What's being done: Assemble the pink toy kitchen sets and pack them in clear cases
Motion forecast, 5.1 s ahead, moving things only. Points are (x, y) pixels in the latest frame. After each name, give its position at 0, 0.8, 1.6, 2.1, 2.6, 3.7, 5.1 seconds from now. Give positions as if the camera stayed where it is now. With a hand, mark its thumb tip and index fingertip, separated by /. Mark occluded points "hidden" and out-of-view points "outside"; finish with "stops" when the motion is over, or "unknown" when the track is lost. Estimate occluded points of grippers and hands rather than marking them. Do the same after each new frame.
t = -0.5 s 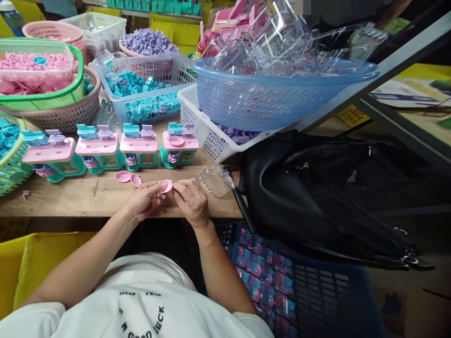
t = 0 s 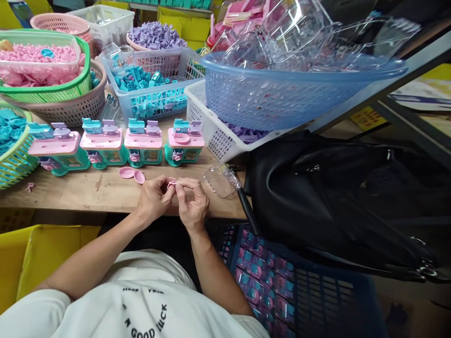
pink toy plate: (171, 184) (168, 183) (133, 144) hidden hidden (134, 143) (134, 143)
pink toy plate: (140, 177) (140, 177) (140, 177) (140, 177) (140, 177) (145, 182) (152, 180)
small pink toy faucet: (167, 183) (167, 183) (167, 183) (167, 183) (167, 183) (168, 185) (150, 178)
left hand: (175, 185)/(173, 191) (166, 187)/(167, 190) (121, 145)/(131, 139) (127, 153)/(136, 150) (128, 152)/(136, 148) (148, 180)/(149, 176) (158, 179)/(155, 183)
right hand: (178, 186)/(175, 186) (168, 187)/(165, 190) (134, 144)/(136, 147) (135, 145)/(137, 149) (136, 148)/(139, 151) (172, 184)/(168, 187) (157, 180)/(155, 182)

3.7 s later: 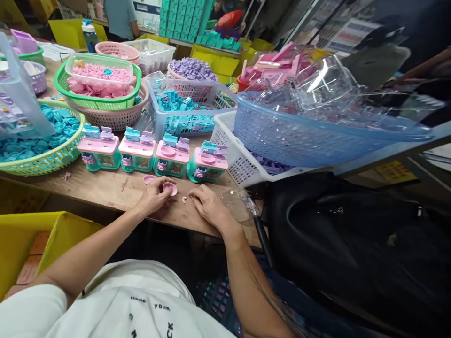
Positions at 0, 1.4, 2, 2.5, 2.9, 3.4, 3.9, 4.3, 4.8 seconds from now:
pink toy plate: (170, 189) (179, 188) (175, 185) (162, 185) (138, 166) (131, 150) stops
pink toy plate: (149, 179) (149, 179) (149, 179) (149, 179) (149, 179) (149, 179) (149, 179) (152, 183) (157, 186)
small pink toy faucet: (190, 196) (182, 186) (176, 182) (163, 183) hidden hidden hidden hidden hidden
small pink toy faucet: (184, 199) (184, 199) (184, 199) (184, 199) (184, 199) (184, 199) (184, 199) (187, 204) (189, 208)
left hand: (174, 188)/(175, 183) (186, 188)/(181, 191) (174, 183)/(176, 189) (159, 185)/(162, 189) (139, 158)/(137, 168) (118, 146)/(128, 145) (126, 156)/(132, 151) (154, 183)/(147, 182) (155, 182)/(152, 184)
right hand: (193, 196)/(188, 198) (186, 189)/(183, 191) (176, 185)/(172, 189) (161, 188)/(159, 191) (139, 168)/(137, 167) (130, 152)/(134, 156) (137, 154)/(136, 155) (186, 202)/(185, 204) (190, 206)/(189, 209)

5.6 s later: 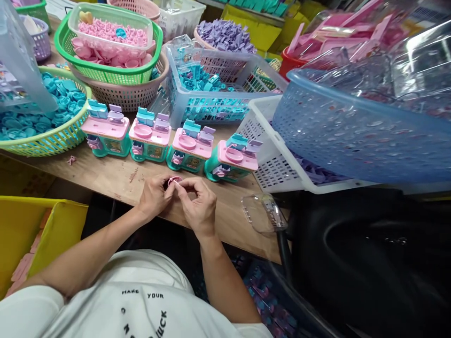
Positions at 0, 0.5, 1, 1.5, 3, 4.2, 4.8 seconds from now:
pink toy plate: (174, 181) (176, 184) (154, 184) (112, 157) hidden hidden hidden
small pink toy faucet: (175, 183) (174, 187) (160, 184) hidden hidden hidden hidden
left hand: (174, 182)/(179, 183) (173, 186)/(178, 183) (156, 183)/(161, 187) (120, 157)/(121, 169) (80, 131)/(92, 119) (54, 148)/(65, 139) (56, 144)/(62, 144)
right hand: (179, 186)/(178, 187) (175, 187)/(174, 190) (155, 193)/(154, 185) (116, 171)/(113, 163) (95, 129)/(92, 121) (71, 132)/(77, 131) (63, 131)/(72, 129)

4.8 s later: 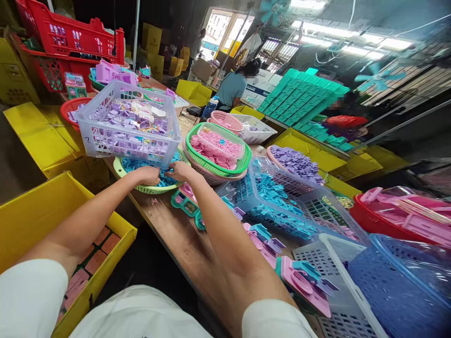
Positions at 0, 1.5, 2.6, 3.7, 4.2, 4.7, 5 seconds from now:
handful of blue toy parts: hidden hidden hidden (156, 178) (163, 175) (170, 190) (176, 202)
right hand: (166, 174)/(168, 173) (201, 194)/(198, 195) (176, 176)/(177, 173) (168, 182)/(168, 183) (171, 161)/(180, 168) (169, 182)/(165, 181) (172, 181)/(172, 181)

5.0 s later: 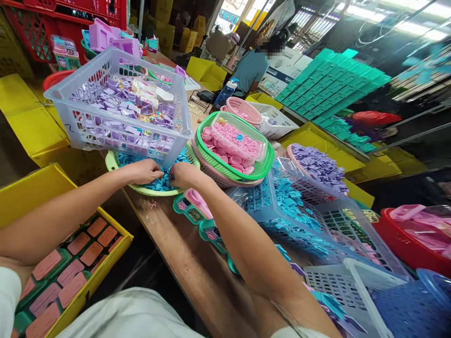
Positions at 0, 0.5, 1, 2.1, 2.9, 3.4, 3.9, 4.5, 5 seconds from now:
handful of blue toy parts: (178, 212) (187, 236) (184, 232) (170, 223) (170, 224) (171, 225) stops
left hand: (163, 175)/(155, 181) (182, 208)/(200, 223) (191, 215)/(198, 220) (179, 206)/(181, 211) (180, 208)/(182, 212) (181, 210)/(183, 214) (183, 211)/(185, 216) (185, 211)/(184, 217) (186, 212)/(184, 217)
right hand: (174, 182)/(174, 181) (186, 219)/(188, 230) (197, 180)/(191, 180) (178, 175)/(173, 175) (175, 183)/(169, 180) (170, 187)/(165, 176) (171, 188)/(166, 179) (177, 185)/(169, 177) (170, 170)/(169, 176)

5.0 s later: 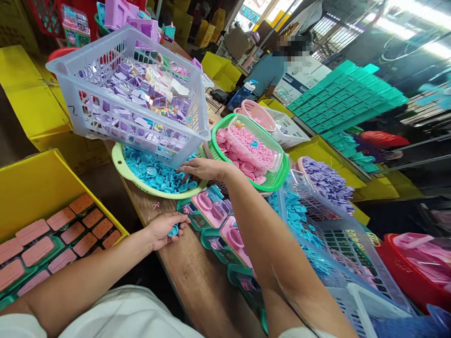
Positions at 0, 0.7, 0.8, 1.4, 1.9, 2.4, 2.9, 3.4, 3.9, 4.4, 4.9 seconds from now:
handful of blue toy parts: (174, 231) (175, 233) (175, 232) (175, 233) (175, 233) (177, 234) (175, 232) (176, 232) (179, 232) (215, 270) (254, 311)
left hand: (191, 216)/(188, 222) (195, 219)/(190, 224) (195, 219)/(189, 224) (195, 220)/(190, 224) (196, 220)/(189, 225) (197, 221)/(190, 226) (196, 222)/(188, 226) (198, 221)/(189, 224) (200, 224)/(191, 226) (246, 320)/(248, 311) (243, 322)/(262, 303)
right hand: (178, 170)/(175, 175) (172, 188)/(174, 183) (173, 189)/(175, 185) (178, 186)/(176, 181) (175, 191)/(175, 184) (189, 162)/(188, 161) (194, 155)/(191, 162) (194, 158)/(194, 161) (207, 160)/(204, 160) outside outside/(272, 335)

